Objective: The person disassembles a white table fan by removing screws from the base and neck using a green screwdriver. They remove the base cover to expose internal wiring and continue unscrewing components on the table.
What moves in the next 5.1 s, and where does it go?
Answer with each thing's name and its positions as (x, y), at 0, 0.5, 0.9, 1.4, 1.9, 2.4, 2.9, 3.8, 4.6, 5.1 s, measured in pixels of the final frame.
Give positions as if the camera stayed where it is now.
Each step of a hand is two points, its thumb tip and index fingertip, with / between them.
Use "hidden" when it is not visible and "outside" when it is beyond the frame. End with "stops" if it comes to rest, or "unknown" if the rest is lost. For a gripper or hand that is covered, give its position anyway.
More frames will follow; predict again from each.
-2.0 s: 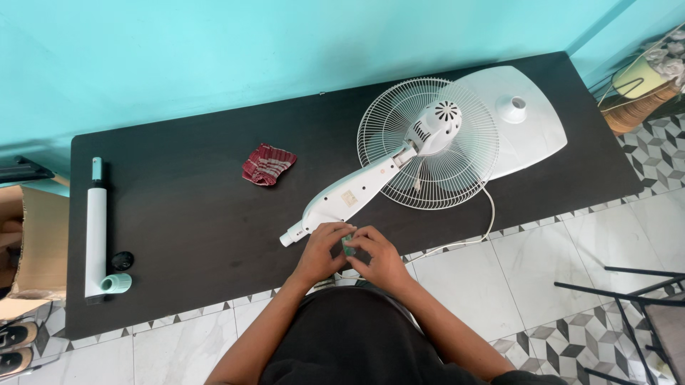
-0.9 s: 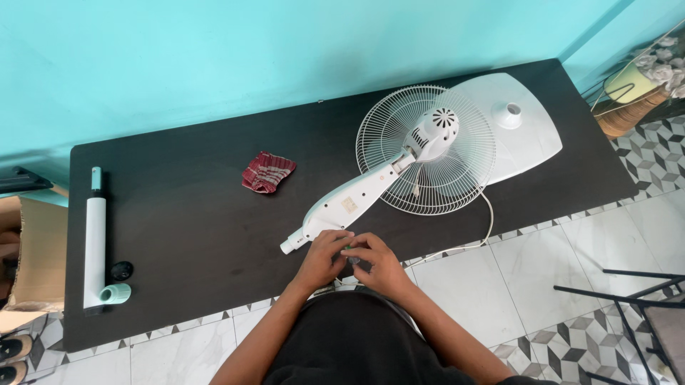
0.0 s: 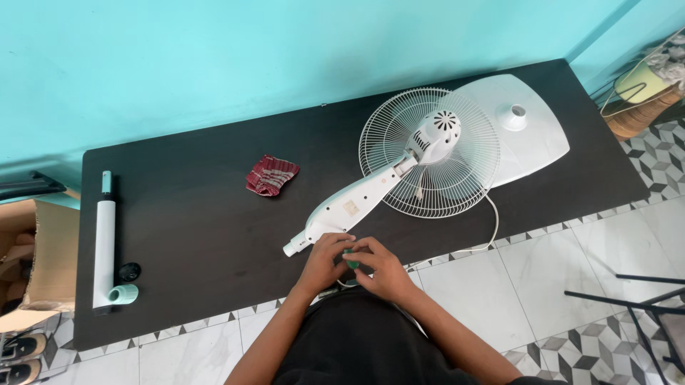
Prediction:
left hand: (349, 262)/(353, 246) (343, 262)/(350, 247) (340, 266)/(342, 245) (343, 267)/(344, 247) (342, 266)/(341, 247) (344, 265)/(342, 249) (342, 264)/(345, 247) (353, 262)/(355, 245) (345, 259)/(341, 245) (339, 258)/(333, 239)

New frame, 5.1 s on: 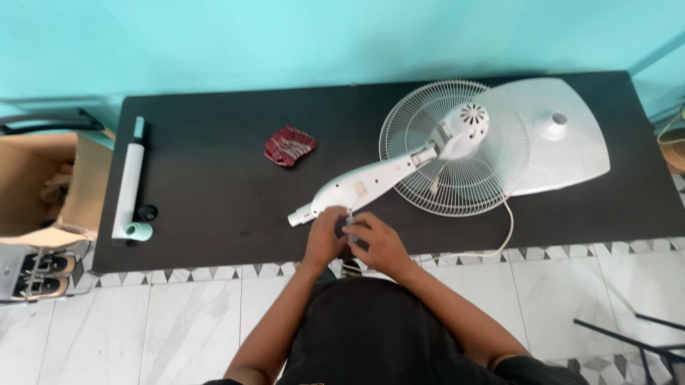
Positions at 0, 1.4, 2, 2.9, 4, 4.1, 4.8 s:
green-handled screwdriver: (350, 226) (405, 197) (405, 195) (391, 197) (389, 207) (389, 208) (397, 200)
left hand: (347, 234)/(345, 214) (348, 238)/(340, 208) (348, 234)/(340, 207) (382, 205)/(388, 184) (385, 211)/(395, 195) (387, 212)/(396, 195) (390, 208)/(397, 191)
right hand: (350, 245)/(345, 230) (409, 209)/(417, 196) (407, 207)/(413, 193) (394, 202)/(382, 185) (388, 216)/(383, 198) (391, 217)/(386, 198) (398, 211)/(401, 187)

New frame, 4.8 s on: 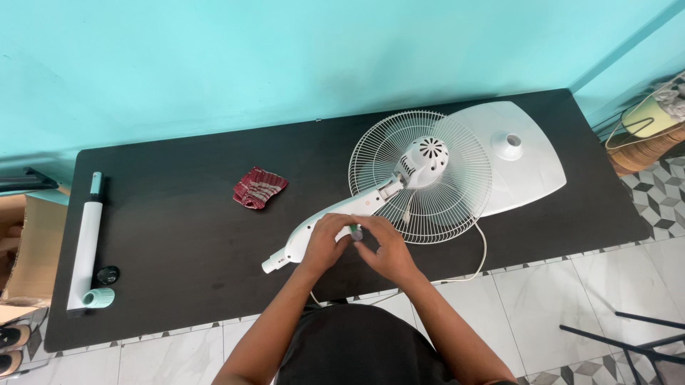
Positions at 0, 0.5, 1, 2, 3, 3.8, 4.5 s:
right hand: (357, 242)/(355, 218) (358, 241)/(355, 224) (355, 249)/(349, 230) (353, 247)/(347, 232) (353, 253)/(351, 230) stops

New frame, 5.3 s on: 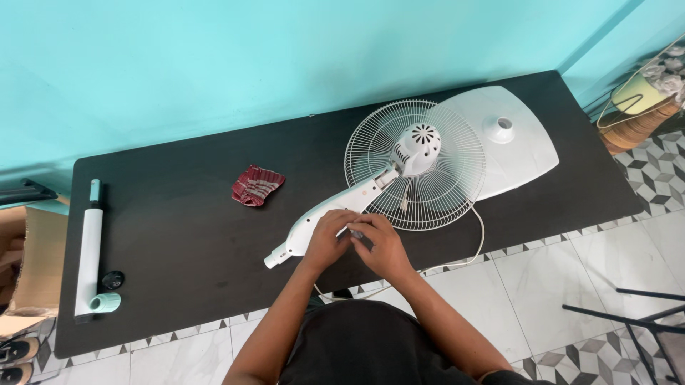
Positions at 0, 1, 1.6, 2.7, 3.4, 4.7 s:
right hand: (352, 239)/(350, 225) (354, 244)/(359, 225) (356, 237)/(355, 222) (355, 248)/(355, 220) (352, 242)/(359, 229) (356, 244)/(372, 236)

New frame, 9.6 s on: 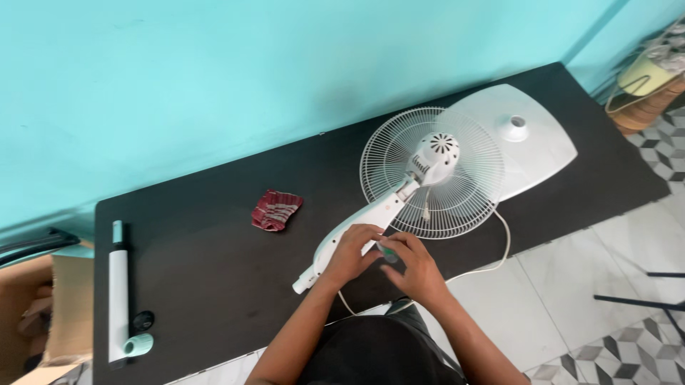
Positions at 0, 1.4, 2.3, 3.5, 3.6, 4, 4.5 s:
green-handled screwdriver: (385, 251) (387, 245) (393, 239) (298, 227) (294, 226) (301, 229) (291, 229)
left hand: (381, 255)/(382, 239) (383, 255)/(389, 233) (366, 254)/(357, 232) (307, 235)/(300, 225) (300, 233)/(292, 221) (305, 240)/(301, 229) (303, 292)/(285, 266)
right hand: (387, 268)/(385, 250) (387, 261)/(389, 247) (404, 253)/(397, 237) (343, 278)/(340, 259) (345, 278)/(342, 260) (353, 280)/(349, 261) (349, 277)/(326, 241)

